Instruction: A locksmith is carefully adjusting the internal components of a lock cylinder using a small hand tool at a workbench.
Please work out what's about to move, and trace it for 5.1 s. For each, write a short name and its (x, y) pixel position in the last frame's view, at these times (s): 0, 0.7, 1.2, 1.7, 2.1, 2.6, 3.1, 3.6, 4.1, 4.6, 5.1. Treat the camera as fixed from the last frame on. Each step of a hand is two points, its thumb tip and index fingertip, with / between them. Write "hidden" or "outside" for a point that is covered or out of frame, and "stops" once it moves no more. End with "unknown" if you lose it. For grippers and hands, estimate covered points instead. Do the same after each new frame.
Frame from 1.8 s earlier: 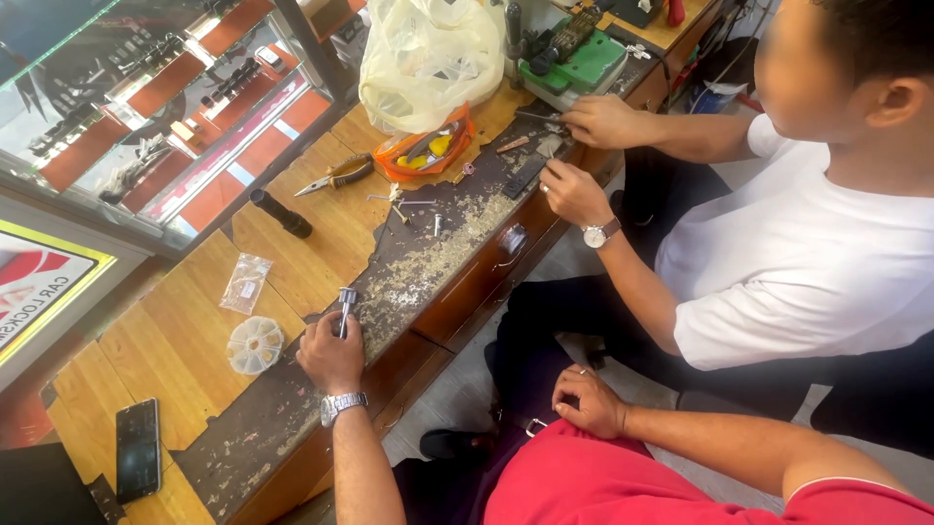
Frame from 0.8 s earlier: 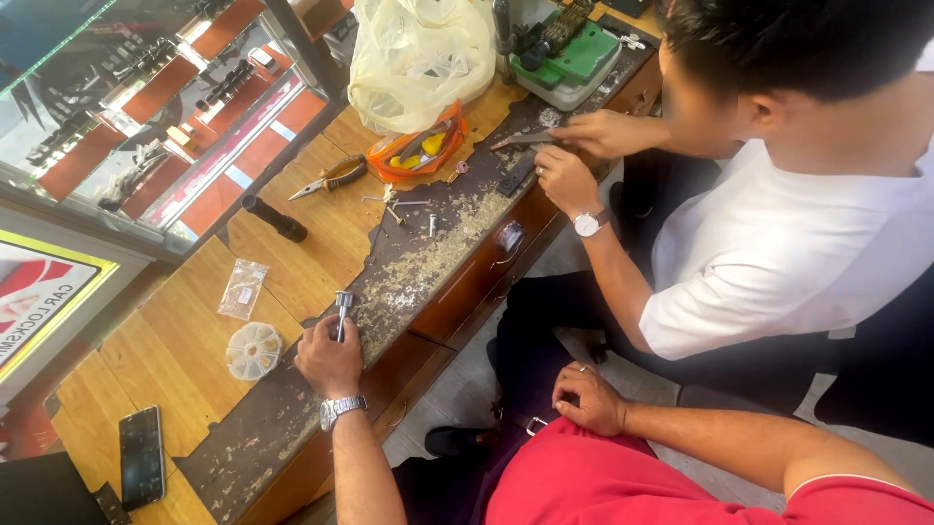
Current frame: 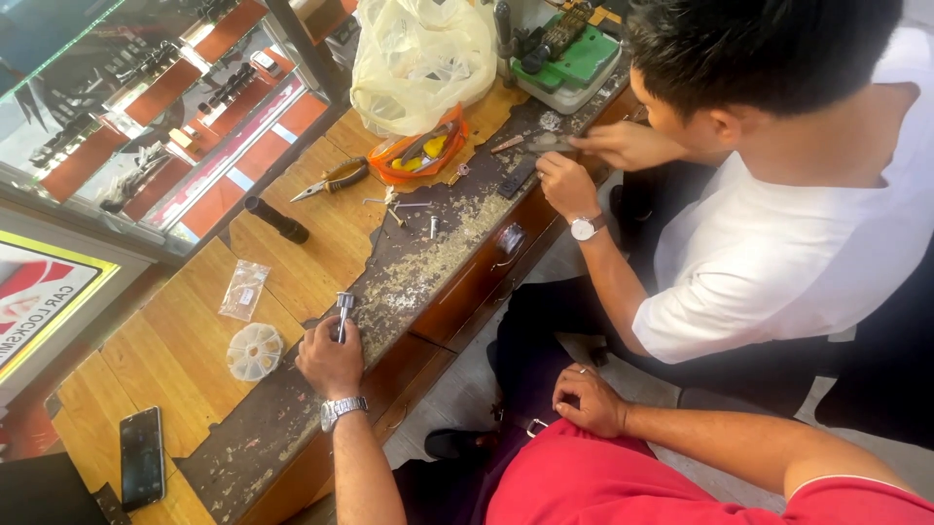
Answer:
silver lock cylinder housing: (344, 311) (344, 311) (343, 310) (343, 312) (343, 311) (345, 311) (343, 310) (344, 311) (340, 303) (332, 306) (415, 358)
left hand: (349, 323)/(339, 321) (348, 323)/(340, 322) (348, 322)/(340, 321) (348, 323)/(340, 322) (347, 323)/(340, 321) (348, 323)/(340, 322) (350, 323)/(340, 320) (349, 322)/(340, 321) (345, 314)/(336, 314) (336, 320)/(330, 314) (420, 358)/(407, 356)

